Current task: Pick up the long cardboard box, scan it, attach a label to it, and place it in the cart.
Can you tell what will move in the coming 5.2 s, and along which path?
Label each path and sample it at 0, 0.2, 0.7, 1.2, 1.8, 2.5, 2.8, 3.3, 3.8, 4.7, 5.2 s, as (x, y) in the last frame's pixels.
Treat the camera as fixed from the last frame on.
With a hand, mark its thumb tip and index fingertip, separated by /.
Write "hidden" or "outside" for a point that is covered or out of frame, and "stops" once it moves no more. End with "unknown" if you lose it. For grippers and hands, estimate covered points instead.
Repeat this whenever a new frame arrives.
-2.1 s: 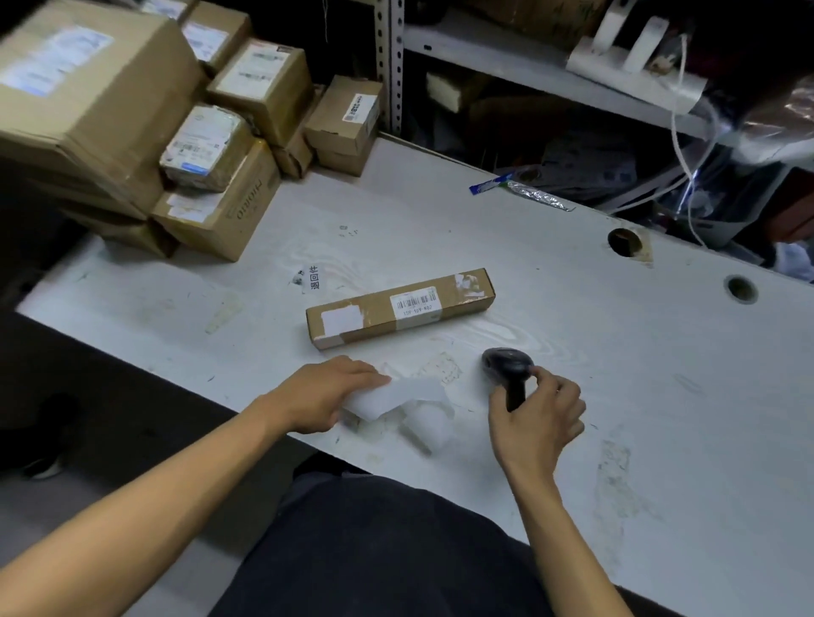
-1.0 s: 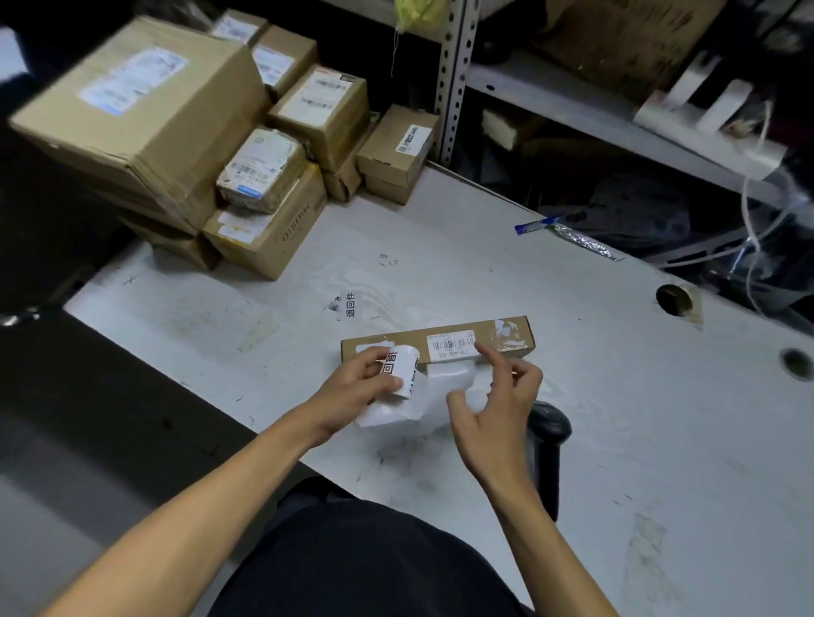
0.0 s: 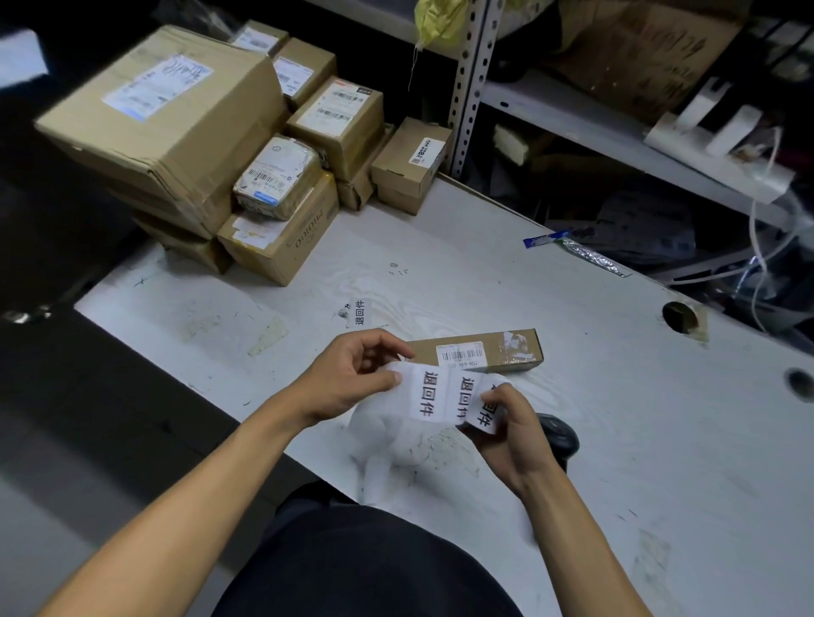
long narrow cardboard box: (450, 352) (450, 352) (450, 352) (450, 352) (450, 352) (450, 352) (450, 352) (444, 351) (504, 387) outside hidden
white strip of sticker labels: (448, 397) (456, 394) (474, 403) (463, 416) (438, 434) (401, 471) (401, 471) (401, 471) (401, 471) hidden hidden
white sticker with black characters: (430, 393) (438, 387) (463, 387) (450, 402) (394, 365) (389, 406) (385, 378) (386, 365) (424, 381) outside outside
left hand: (398, 374)/(407, 358) (396, 370)/(404, 353) (454, 408)/(451, 377) (434, 421)/(434, 398) (375, 356)/(384, 358) (391, 416)/(405, 378) (379, 386)/(371, 361) (365, 368)/(365, 333) (398, 402)/(421, 357) outside outside
right hand: (471, 395)/(465, 379) (468, 395)/(460, 372) (457, 393)/(441, 380) (447, 408)/(438, 395) (452, 426)/(454, 419) (391, 401)/(383, 387) (398, 379)/(402, 382) (419, 363)/(437, 358) (485, 384)/(497, 390) outside unknown

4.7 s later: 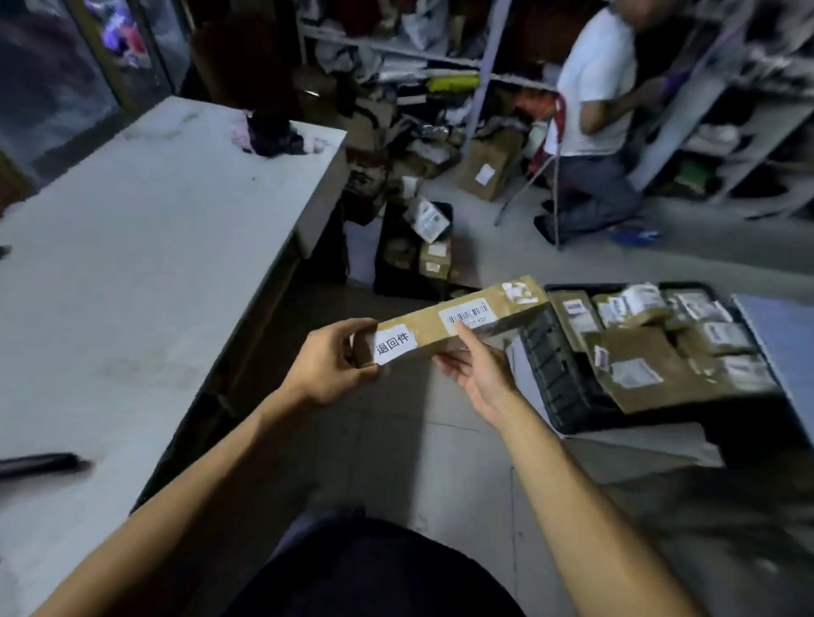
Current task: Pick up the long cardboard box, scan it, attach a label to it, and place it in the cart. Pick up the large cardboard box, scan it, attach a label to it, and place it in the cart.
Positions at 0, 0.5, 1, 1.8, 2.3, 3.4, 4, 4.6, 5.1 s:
long narrow cardboard box: (450, 322) (626, 364) (688, 333) (673, 353) (678, 350) (663, 356) (665, 357) (701, 363) hidden
white sticker with black characters: (393, 342) (565, 365) (630, 348) (631, 379) (633, 374) (616, 383) (615, 383) hidden hidden
left hand: (383, 371)/(376, 322) (560, 379)/(558, 348) (631, 354)/(625, 331) (637, 389)/(624, 367) (651, 373)/(628, 351) (600, 350)/(597, 324) (607, 358)/(598, 341) (570, 363)/(562, 353) outside
right hand: (454, 327)/(448, 330) (622, 378)/(607, 381) (674, 352)/(659, 357) (658, 372)/(653, 380) (648, 347)/(647, 366) (631, 357)/(635, 377) (629, 359)/(631, 376) (603, 356)/(597, 343) (350, 510)/(320, 486)

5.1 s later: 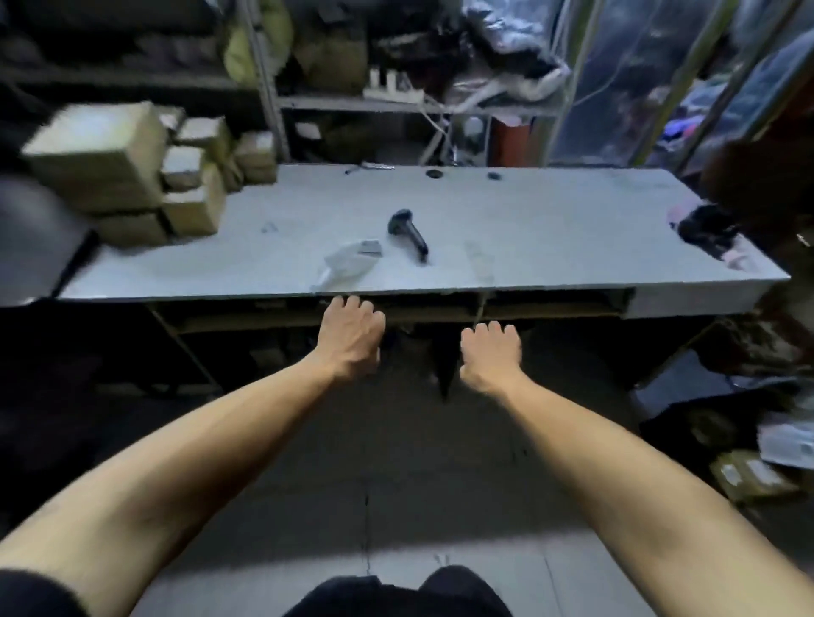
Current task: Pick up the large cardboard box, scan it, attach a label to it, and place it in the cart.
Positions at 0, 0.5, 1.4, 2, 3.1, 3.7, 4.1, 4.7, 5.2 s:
large cardboard box: (99, 155) (99, 155) (89, 135) (47, 90) (292, 183) (296, 192) (295, 191) (297, 194) (293, 182)
black barcode scanner: (408, 232) (408, 232) (408, 232) (408, 232) (408, 232) (393, 218) (327, 131) (336, 139) (399, 219)
left hand: (371, 344)/(369, 329) (230, 247)/(221, 242) (60, 138)/(24, 178) outside/(12, 127) (297, 138)/(295, 134) (268, 171)/(258, 181) (268, 168)/(256, 179) (269, 170)/(249, 181) (360, 231)/(371, 219)
right hand: (466, 365)/(470, 342) (314, 231)/(309, 222) (101, 105)/(123, 84) (50, 56)/(90, 58) (307, 188)/(306, 211) (377, 214)/(386, 224) (308, 129)/(315, 139) (322, 140)/(327, 151) (398, 219)/(399, 234)

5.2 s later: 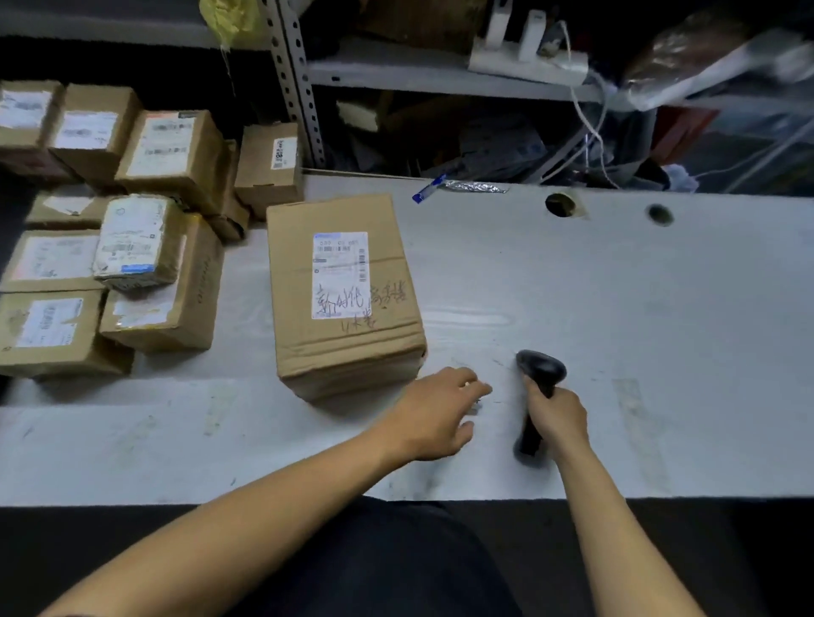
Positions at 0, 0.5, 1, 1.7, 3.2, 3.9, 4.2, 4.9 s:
white strip of sticker labels: (471, 410) (482, 399) (485, 374) (500, 358) (501, 350) (488, 386) (466, 415) (453, 426)
white sticker with black characters: hidden hidden hidden hidden (477, 327) (418, 297) (359, 296) (370, 329)
left hand: (468, 420)/(485, 383) (482, 410)/(480, 387) (479, 374)/(477, 358) (508, 371)/(510, 319) (504, 330)/(499, 313) (411, 268)/(422, 285) (351, 280)/(352, 283) (343, 354)/(316, 321)
right hand: (530, 374)/(530, 406) (479, 397)/(469, 406) (492, 376)/(475, 367) (501, 375)/(499, 336) (489, 351)/(491, 313) (487, 391)/(477, 359) (473, 378)/(484, 352) (372, 325)/(399, 333)

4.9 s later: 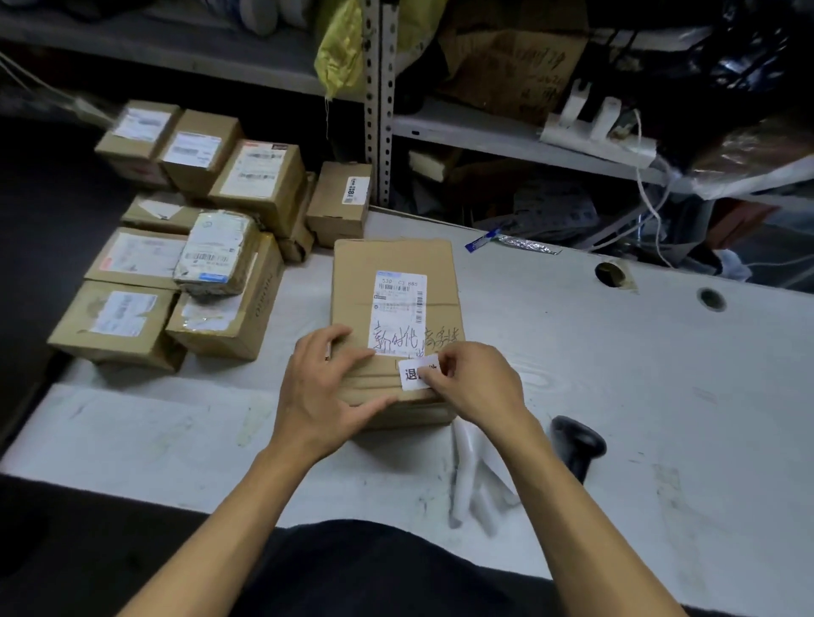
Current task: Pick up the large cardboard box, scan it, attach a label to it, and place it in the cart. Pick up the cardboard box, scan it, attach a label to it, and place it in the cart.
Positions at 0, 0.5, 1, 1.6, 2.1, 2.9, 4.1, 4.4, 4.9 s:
large cardboard box: (397, 327) (416, 333) (792, 514) hidden hidden hidden hidden hidden hidden
white sticker with black characters: (418, 371) (417, 380) outside hidden hidden hidden hidden hidden hidden
left hand: (390, 392)/(368, 355) (368, 362)/(361, 312) (642, 517)/(667, 410) unknown
right hand: (421, 368)/(447, 381) (488, 377)/(475, 360) outside unknown

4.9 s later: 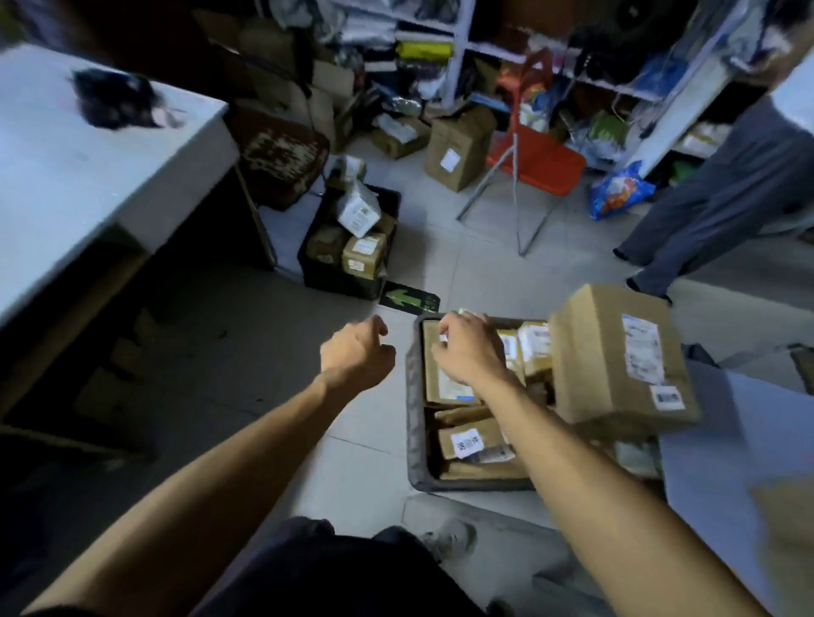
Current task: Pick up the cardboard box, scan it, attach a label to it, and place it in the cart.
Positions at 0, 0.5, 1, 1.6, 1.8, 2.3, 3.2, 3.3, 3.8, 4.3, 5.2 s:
left hand: (387, 344)/(385, 329) outside outside unknown
right hand: (440, 340)/(440, 333) outside outside unknown

